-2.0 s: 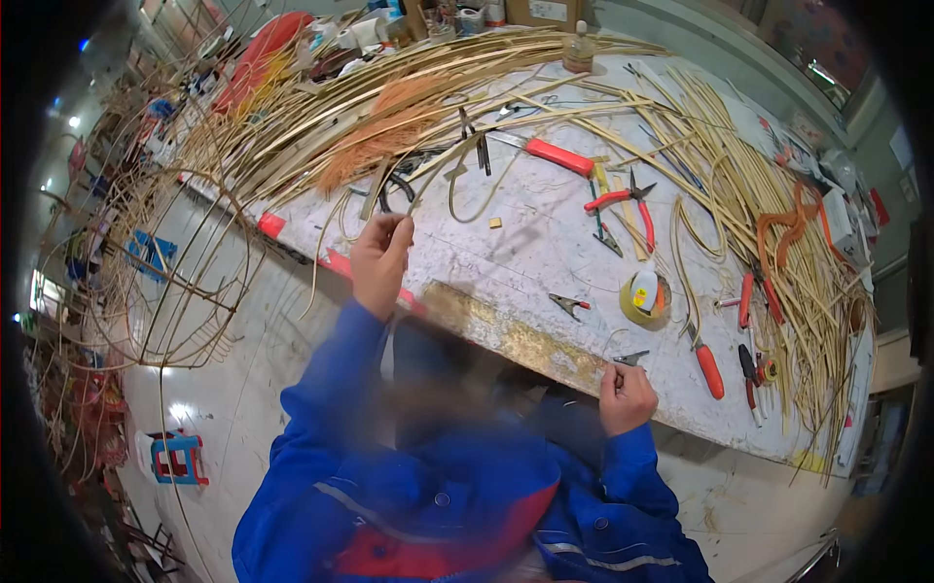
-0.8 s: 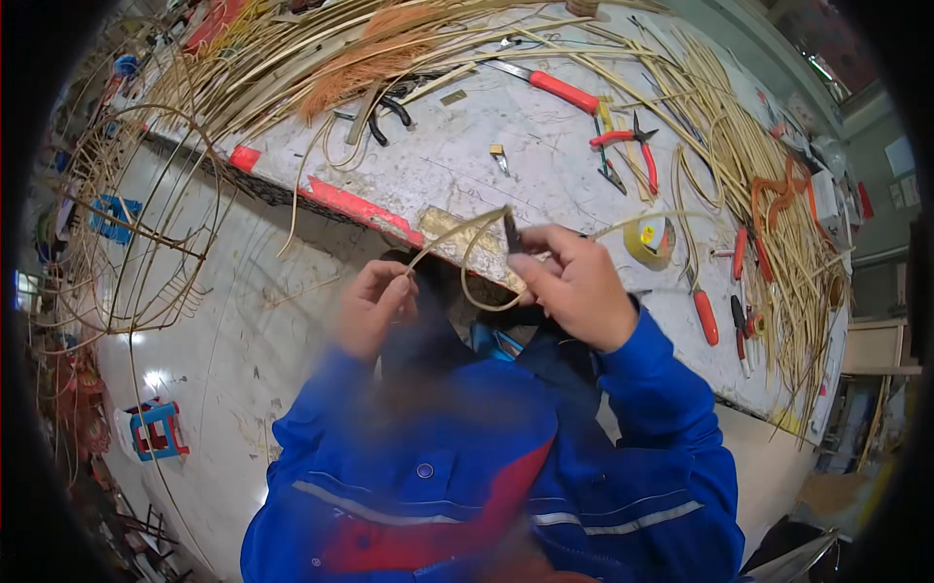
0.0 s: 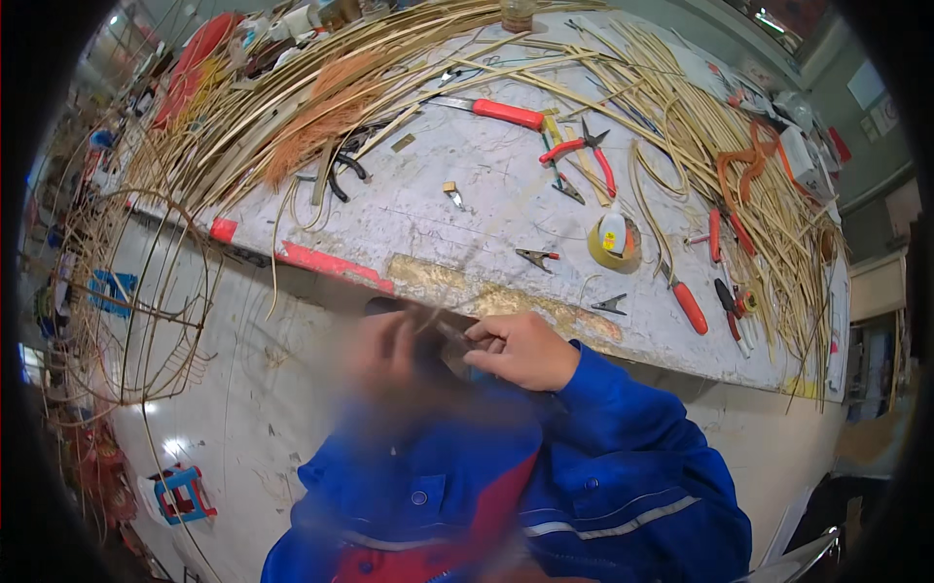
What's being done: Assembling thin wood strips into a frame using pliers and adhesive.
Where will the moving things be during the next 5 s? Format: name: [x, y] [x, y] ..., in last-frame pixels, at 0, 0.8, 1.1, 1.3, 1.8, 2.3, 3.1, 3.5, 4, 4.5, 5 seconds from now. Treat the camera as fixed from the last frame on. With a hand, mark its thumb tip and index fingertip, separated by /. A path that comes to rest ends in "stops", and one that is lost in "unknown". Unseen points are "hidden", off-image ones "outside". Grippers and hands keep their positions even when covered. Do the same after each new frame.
curved bamboo strip assembly: [450, 303] [439, 282] [467, 277] [475, 292] [498, 337] [488, 340] [487, 347] [487, 344] [488, 342] [489, 347] [488, 353]
metal spring clamp: [454, 337] [517, 216] stops
left hand: [407, 326]/[398, 314] [376, 300]/[381, 299] [394, 288]/[397, 288] [410, 294]/[410, 292] [465, 319]/[462, 302] [470, 326]/[471, 314] [479, 351]/[475, 340] [484, 365]/[485, 354] [481, 366]/[487, 354] [475, 371]/[485, 357] [485, 377]/[492, 363]
right hand: [474, 363]/[473, 348] [709, 363]/[708, 370] [692, 367]/[695, 372] [576, 383]/[585, 385] [504, 341]/[492, 335] [496, 341]/[490, 339] [506, 332]/[505, 327] [511, 334]/[513, 334] [512, 362]/[512, 359] [523, 382]/[520, 378] [515, 364]/[511, 359]

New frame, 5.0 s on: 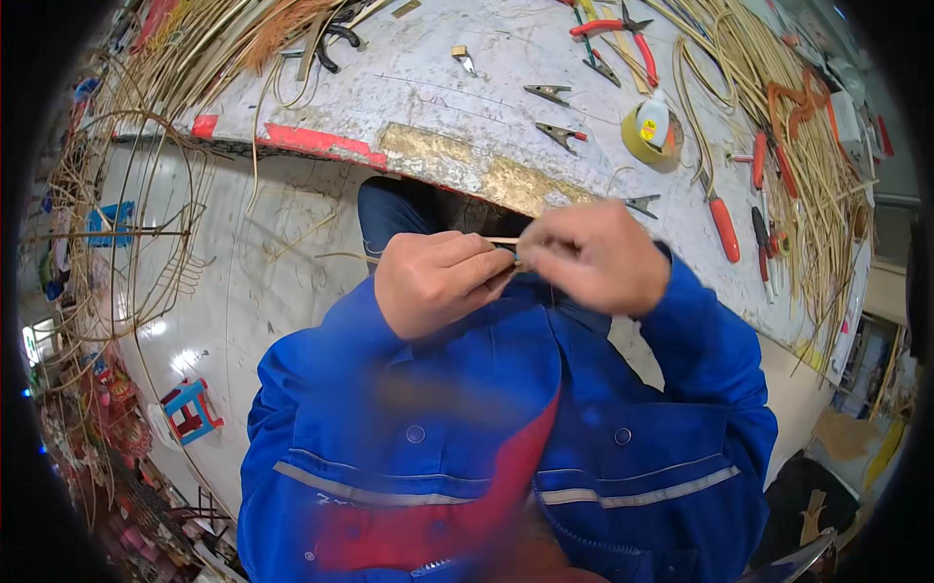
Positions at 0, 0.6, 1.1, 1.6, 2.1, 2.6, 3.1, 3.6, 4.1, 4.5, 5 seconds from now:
curved bamboo strip assembly: [504, 243] [514, 239] [510, 256] [508, 256] [507, 256] [495, 210] [486, 186] [472, 201] [484, 185] [500, 165] [501, 171]
white glue bottle: [652, 120] [652, 120] [652, 120] [652, 120] [652, 120] [652, 120] [652, 120] [652, 120] [652, 120] [660, 116] [585, 209]
left hand: [496, 271]/[507, 256] [491, 262]/[501, 247] [499, 280]/[509, 266] [492, 269]/[499, 253] [492, 270]/[498, 246] [480, 224]/[483, 201] [487, 229]/[489, 206] [455, 192]/[458, 188] [462, 193]/[464, 193] [468, 176]/[468, 179] [491, 182]/[489, 180]
right hand: [535, 261]/[531, 254] [532, 290]/[533, 283] [529, 247]/[532, 241] [530, 261]/[527, 254] [524, 237]/[519, 233] [506, 236]/[509, 235] [492, 223]/[499, 221] [486, 217]/[483, 210] [482, 205]/[479, 205] [650, 115]/[675, 123] [576, 216]/[578, 212]

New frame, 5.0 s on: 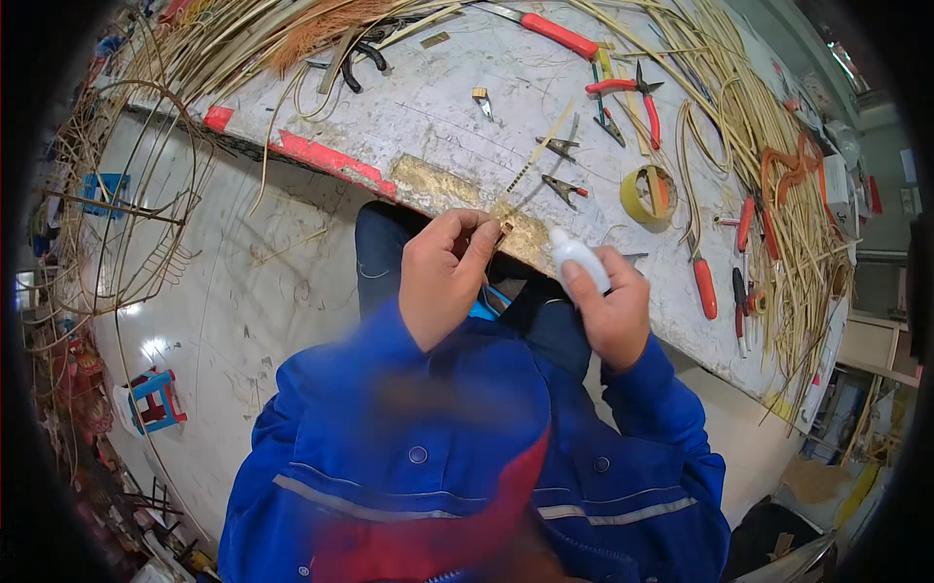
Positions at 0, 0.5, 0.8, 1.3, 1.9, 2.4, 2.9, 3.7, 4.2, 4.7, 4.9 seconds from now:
curved bamboo strip assembly: [504, 219] [502, 219] [502, 219] [495, 223] [456, 231] [512, 202] [515, 208] [507, 182] [607, 174] [673, 174] [692, 174]
white glue bottle: [578, 262] [557, 272] [558, 271] [569, 265] [606, 247] [567, 238] [564, 242] [651, 186] stops
left hand: [493, 229]/[491, 226] [494, 229]/[492, 226] [492, 228]/[491, 226] [482, 235]/[479, 226] [382, 187]/[379, 182] [494, 217]/[500, 225] [497, 225]/[501, 232] [467, 112]/[463, 110] [433, 128]/[447, 132] [438, 172]/[437, 150] [446, 153]/[453, 166]
right hand: [569, 268]/[570, 263] [545, 279]/[549, 280] [546, 278]/[547, 278] [557, 271]/[554, 271] [607, 249]/[595, 245] [555, 237]/[556, 243] [554, 238]/[554, 245] [589, 235]/[603, 229] [580, 261]/[582, 252] [717, 231]/[713, 238] [710, 215]/[711, 221]

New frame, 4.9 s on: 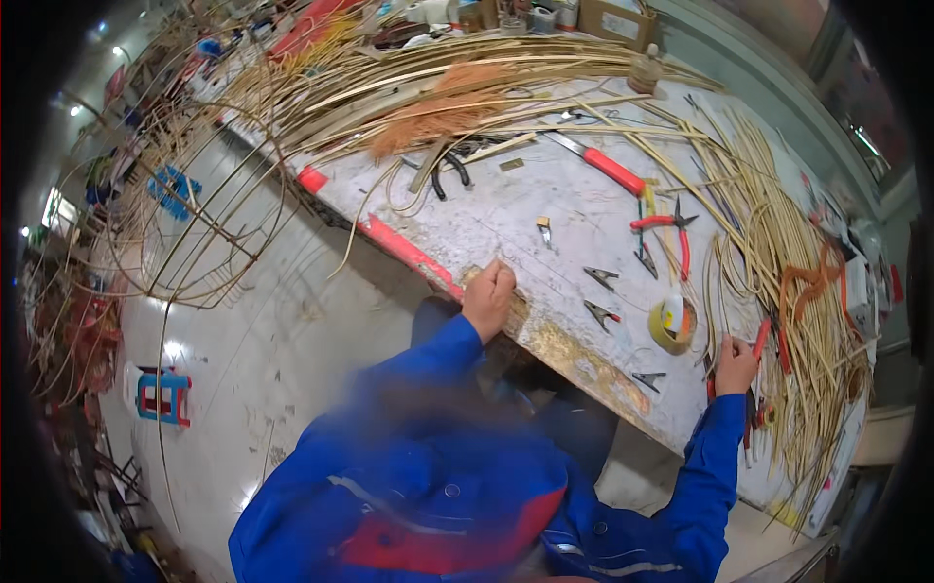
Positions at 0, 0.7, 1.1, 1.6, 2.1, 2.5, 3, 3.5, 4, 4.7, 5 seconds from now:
curved bamboo strip assembly: [387, 201] [401, 197] [381, 199] [469, 321] [531, 339] [537, 320] stops
long silver spring clamp: [410, 163] [407, 164] [398, 164] [491, 268] [580, 323] [586, 315] stops
left hand: [506, 269]/[510, 281] [409, 185]/[396, 187] [370, 188]/[359, 196] [439, 290]/[435, 296] [528, 327]/[520, 325] [542, 365]/[543, 362] [522, 403]/[523, 398] [520, 369]/[517, 372] [495, 353]/[493, 372] [513, 371]/[507, 383] [564, 433]/[601, 417]
right hand: [727, 336]/[729, 342] [624, 377]/[625, 378] [620, 378]/[622, 379] [612, 392]/[614, 390] [576, 346]/[597, 332] [554, 371]/[556, 364] [531, 408]/[537, 403] [558, 393]/[557, 398] [728, 391]/[731, 397] [711, 450]/[712, 453] [587, 450]/[597, 448]

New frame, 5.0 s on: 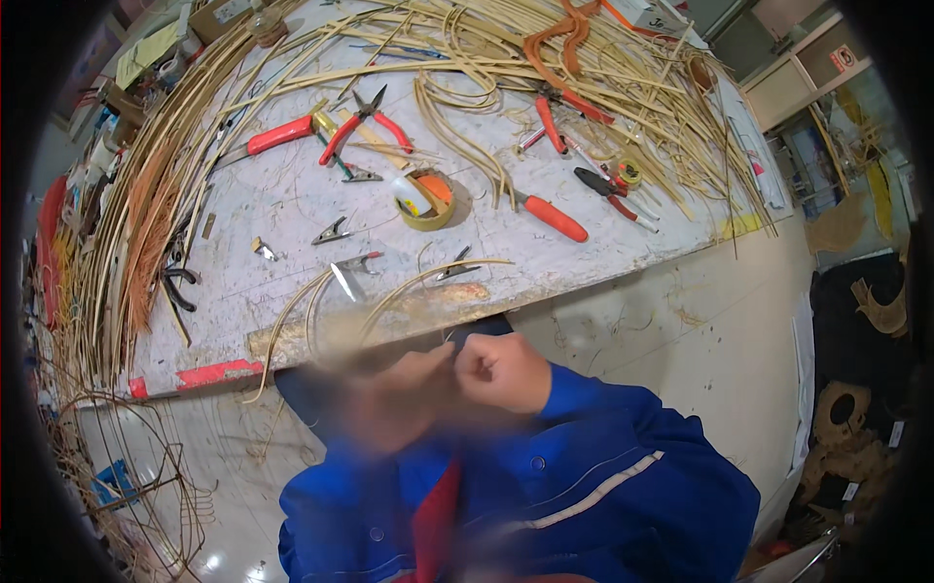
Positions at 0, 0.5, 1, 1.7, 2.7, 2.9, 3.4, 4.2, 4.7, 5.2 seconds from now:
thin binding strand: [450, 338] [418, 356] [380, 361] [406, 377] [418, 375] [421, 373] [406, 372] stops
left hand: [434, 387]/[442, 348] [412, 384]/[422, 379] [350, 369]/[368, 382] [396, 416]/[390, 435] [414, 420]/[414, 446] [421, 422]/[421, 448] [409, 415]/[414, 443] [403, 405]/[402, 431] [411, 412]/[412, 431] [411, 411]/[417, 433]
right hand: [464, 384]/[471, 373] [430, 394]/[399, 364] [399, 359]/[396, 357] [422, 413]/[402, 404] [439, 423]/[436, 416] [445, 425]/[437, 419] [430, 416]/[424, 408] [429, 409]/[414, 402] [430, 416]/[430, 408] [433, 412]/[432, 404]

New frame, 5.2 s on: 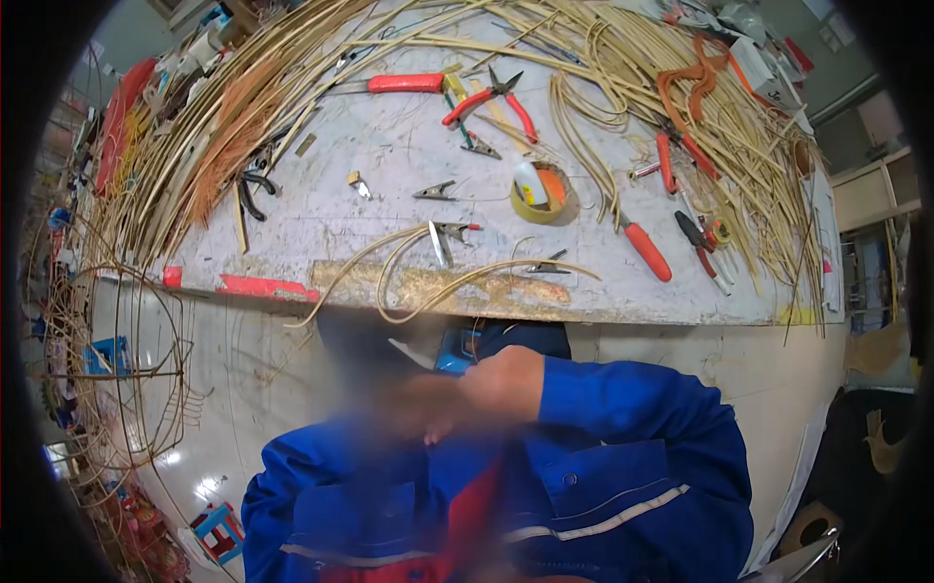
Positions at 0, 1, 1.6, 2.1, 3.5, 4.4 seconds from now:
short red-handled knife: [644, 248] [644, 248] [644, 248] [655, 246] [507, 366] [551, 346]
thin binding strand: [466, 349] [459, 345] [466, 338] [472, 326] [456, 356] hidden
left hand: [452, 388]/[449, 411] [451, 356]/[460, 386] [452, 352]/[458, 384] [455, 320]/[462, 337] [447, 358]/[450, 382] [444, 363]/[445, 383]
right hand: [477, 396]/[479, 387] [466, 361]/[458, 357] [476, 357]/[470, 352] [646, 251]/[661, 247] [500, 379]/[510, 363] [536, 349]/[547, 333]

